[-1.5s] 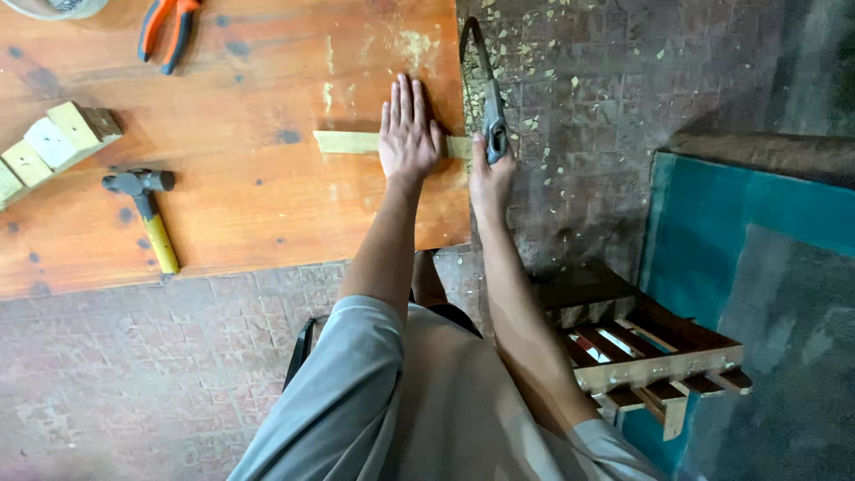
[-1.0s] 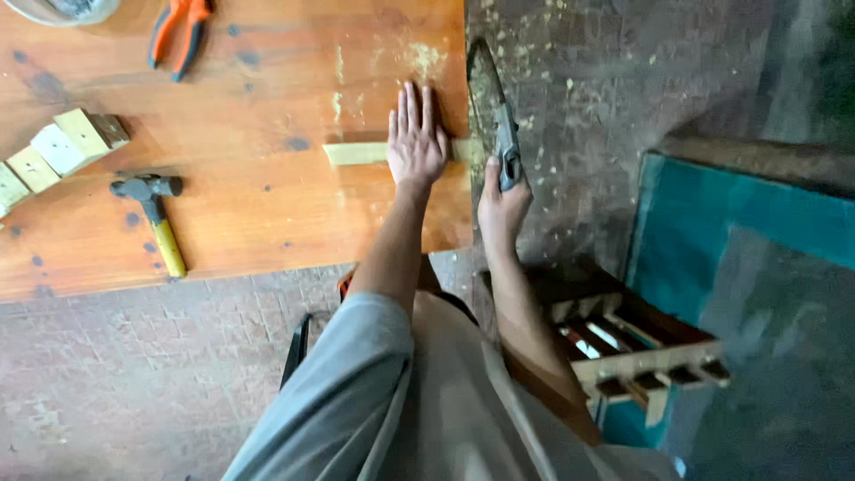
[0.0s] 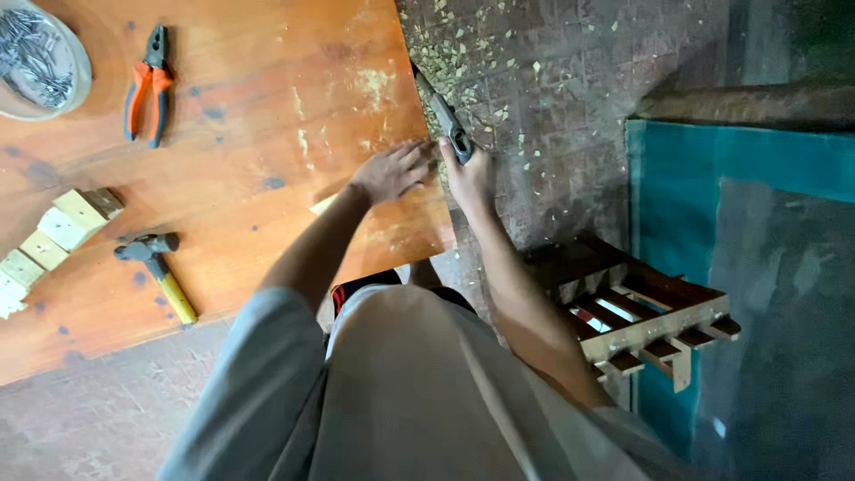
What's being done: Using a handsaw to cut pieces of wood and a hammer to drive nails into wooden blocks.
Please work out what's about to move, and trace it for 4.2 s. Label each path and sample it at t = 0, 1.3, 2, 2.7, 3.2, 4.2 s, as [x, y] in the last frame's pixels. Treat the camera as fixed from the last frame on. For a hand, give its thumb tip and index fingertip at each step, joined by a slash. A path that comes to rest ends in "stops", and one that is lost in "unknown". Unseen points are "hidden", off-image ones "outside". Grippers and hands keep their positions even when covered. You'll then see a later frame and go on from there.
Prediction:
gray-handled hacksaw: [441, 110] [461, 123] [454, 114] [472, 147] [458, 132] [462, 120]
left hand: [424, 181]/[426, 162] [400, 198]/[392, 193] [406, 190]/[396, 186] [402, 194]/[392, 189] [409, 181]/[411, 168] [408, 188]/[397, 185]
right hand: [443, 139]/[454, 163] [461, 168]/[458, 187] [451, 166]/[453, 179] [469, 200]/[481, 219] [460, 170]/[463, 197] [459, 171]/[461, 192]

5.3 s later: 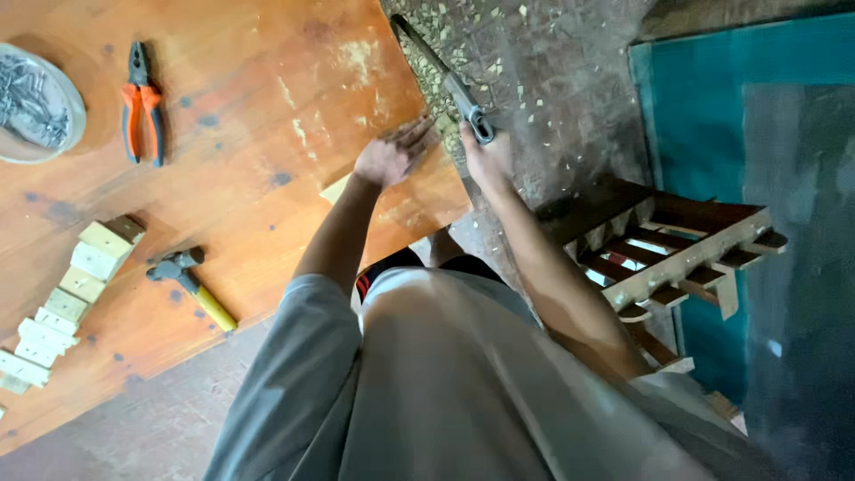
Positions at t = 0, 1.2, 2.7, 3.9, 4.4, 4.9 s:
gray-handled hacksaw: [448, 77] [464, 69] [493, 107] [475, 96] [455, 66] [469, 76]
left hand: [424, 157]/[421, 149] [418, 158]/[423, 145] [425, 155]/[413, 157] [421, 161]/[426, 146] [420, 147]/[430, 131] [433, 148]/[436, 140]
right hand: [462, 126]/[466, 140] [459, 107]/[455, 124] [497, 160]/[498, 179] [482, 133]/[483, 156] [448, 109]/[452, 129] [481, 98]/[474, 116]

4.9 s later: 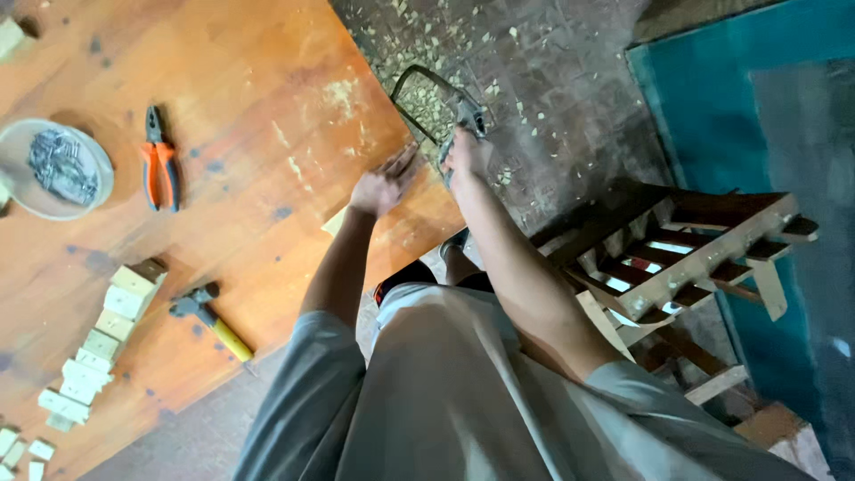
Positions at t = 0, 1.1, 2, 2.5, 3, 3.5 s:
gray-handled hacksaw: [448, 104] [561, 148] [481, 144] [465, 156] [450, 159] [458, 157]
left hand: [416, 174]/[420, 166] [403, 183]/[385, 162] [417, 195]/[399, 180] [398, 154]/[362, 136] [393, 146]/[353, 128] [391, 147]/[351, 129]
right hand: [461, 123]/[457, 141] [564, 209]/[557, 251] [485, 205]/[495, 231] [479, 223]/[494, 241] [469, 225]/[486, 246] [473, 218]/[483, 239]

